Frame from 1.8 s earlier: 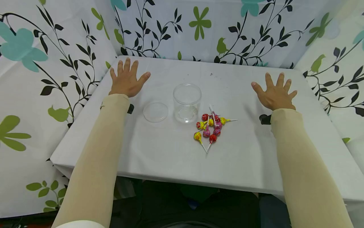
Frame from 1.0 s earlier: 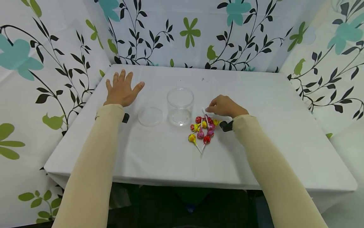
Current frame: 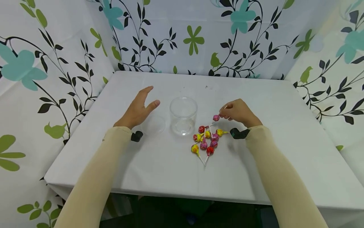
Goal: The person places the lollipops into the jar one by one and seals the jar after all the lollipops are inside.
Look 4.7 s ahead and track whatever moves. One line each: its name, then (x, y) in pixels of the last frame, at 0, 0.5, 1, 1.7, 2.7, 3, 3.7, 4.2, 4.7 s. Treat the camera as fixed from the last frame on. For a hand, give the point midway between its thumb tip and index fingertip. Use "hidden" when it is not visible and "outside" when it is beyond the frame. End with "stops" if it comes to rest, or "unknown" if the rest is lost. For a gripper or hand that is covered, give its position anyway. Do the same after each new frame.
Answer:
pink lollipop: (216, 118) (223, 104) (216, 97) (200, 96) (193, 111) (194, 117) (191, 121) stops
left hand: (154, 94) (177, 106) (183, 109) (184, 110) stops
right hand: (217, 113) (224, 99) (219, 92) (202, 91) (194, 105) (194, 106) (216, 120) (227, 134) (228, 132)

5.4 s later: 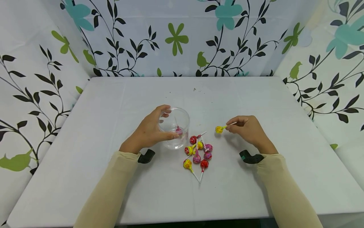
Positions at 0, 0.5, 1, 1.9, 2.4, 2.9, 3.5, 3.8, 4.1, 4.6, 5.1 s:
yellow lollipop: (220, 130) (218, 121) (214, 113) (202, 109) (195, 110) (189, 108) (186, 116) (184, 118) (183, 122) (184, 124) (180, 143)
right hand: (223, 126) (223, 117) (221, 108) (211, 105) (203, 105) (196, 103) (191, 109) (188, 112) (186, 116) (186, 117) (189, 115)

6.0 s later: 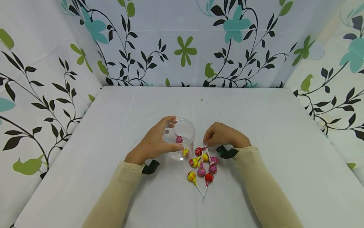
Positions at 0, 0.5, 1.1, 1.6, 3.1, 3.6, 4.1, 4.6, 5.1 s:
red lollipop: (198, 151) (199, 152) (199, 140) (200, 129) (191, 124) (189, 128) (189, 132) (189, 136) (181, 142)
right hand: (203, 145) (204, 147) (204, 136) (202, 124) (196, 118) (193, 122) (193, 125) stops

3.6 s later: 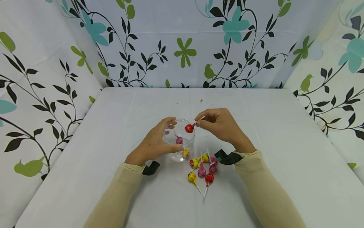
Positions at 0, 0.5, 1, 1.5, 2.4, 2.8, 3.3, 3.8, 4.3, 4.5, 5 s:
red lollipop: (189, 129) (189, 132) (189, 136) (181, 143) stops
pink lollipop: (213, 170) (213, 170) (213, 170) (213, 170) (213, 170) (213, 170) (214, 169) (206, 147) (206, 147) (206, 147) (203, 132)
yellow lollipop: (205, 158) (205, 158) (205, 158) (205, 158) (205, 158) (205, 158) (205, 158) (199, 144) stops
right hand: (193, 122) (193, 125) (193, 126) (194, 127) (202, 145) (203, 149) (202, 149) (202, 133) (207, 142) (207, 141) (206, 127)

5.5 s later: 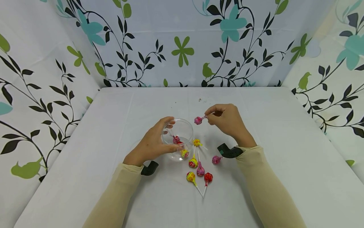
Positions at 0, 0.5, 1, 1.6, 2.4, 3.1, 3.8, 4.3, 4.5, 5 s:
pink lollipop: (198, 120) (193, 118) (187, 124) (185, 128) (185, 134) (187, 144) stops
yellow lollipop: (197, 142) (197, 142) (197, 142) (197, 142) (197, 142) (197, 142) (197, 142) (196, 143) (197, 143) (197, 133)
right hand: (203, 116) (200, 114) (195, 118) (191, 123) (190, 127) (193, 129) (198, 145) (200, 139) (200, 136) (200, 127)

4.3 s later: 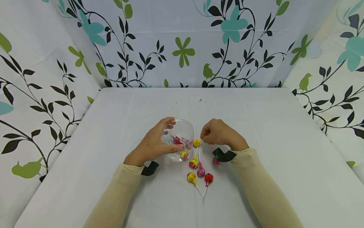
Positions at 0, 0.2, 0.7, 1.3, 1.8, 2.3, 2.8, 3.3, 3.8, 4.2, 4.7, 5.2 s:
yellow lollipop: (197, 143) (198, 144) (197, 133) (197, 124) (196, 119) (192, 119) (188, 124) (185, 131) (186, 134) (187, 148) stops
right hand: (201, 140) (200, 137) (201, 128) (202, 119) (203, 113) (200, 114) (195, 118) (191, 124) (190, 125) (190, 122) (194, 126) (197, 141)

